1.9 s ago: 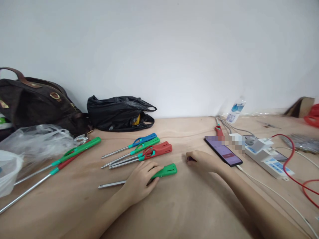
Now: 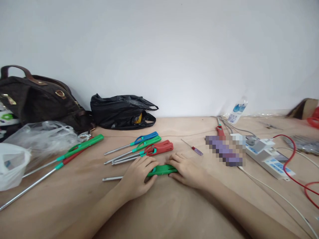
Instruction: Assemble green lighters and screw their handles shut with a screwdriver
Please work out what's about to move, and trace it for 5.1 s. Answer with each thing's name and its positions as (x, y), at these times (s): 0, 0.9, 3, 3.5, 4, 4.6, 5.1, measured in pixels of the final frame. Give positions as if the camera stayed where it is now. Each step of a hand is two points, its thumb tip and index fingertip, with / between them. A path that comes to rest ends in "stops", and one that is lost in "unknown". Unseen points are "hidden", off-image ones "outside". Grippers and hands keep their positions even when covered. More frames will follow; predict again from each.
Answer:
left hand: (154, 174)/(161, 166) (145, 174)/(150, 169) (147, 171)/(151, 168) unknown
right hand: (170, 177)/(165, 167) (174, 179)/(169, 170) (166, 173)/(169, 170) (167, 170)/(168, 173) (167, 167)/(169, 169) (170, 168)/(170, 167) (167, 173)/(166, 173)

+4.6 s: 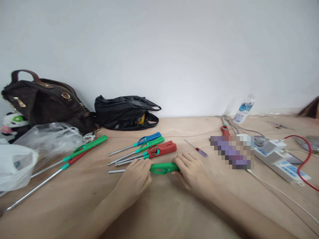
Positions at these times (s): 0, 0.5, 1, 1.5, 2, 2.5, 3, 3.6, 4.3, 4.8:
green long-neck lighter: (157, 169) (156, 172) (162, 180) (162, 178) (168, 173) (171, 175) (171, 170) (182, 173) (184, 171) (180, 167)
left hand: (146, 171)/(152, 170) (146, 172)/(152, 169) (152, 185)/(163, 176) (154, 182)/(164, 174) (162, 163)/(165, 160) (171, 152)/(172, 162) (168, 146)/(170, 151) (180, 152)/(184, 151) (177, 147)/(181, 149) (148, 142)/(149, 139)
right hand: (174, 169)/(173, 168) (170, 175)/(170, 175) (167, 185)/(169, 183) (167, 182)/(167, 180) (165, 172)/(166, 180) (167, 167)/(164, 172) (167, 163)/(166, 171) (175, 156)/(171, 164) (176, 154)/(176, 166) (172, 164)/(174, 173)

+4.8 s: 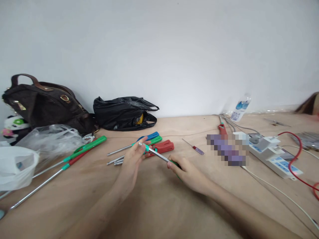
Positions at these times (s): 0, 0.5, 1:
green long-neck lighter: (175, 165) (166, 168) (157, 170)
left hand: (144, 141)/(146, 139) (153, 162)/(150, 169) (150, 171)/(155, 169)
right hand: (168, 162)/(170, 171) (169, 173)/(169, 171) (171, 174)/(168, 168)

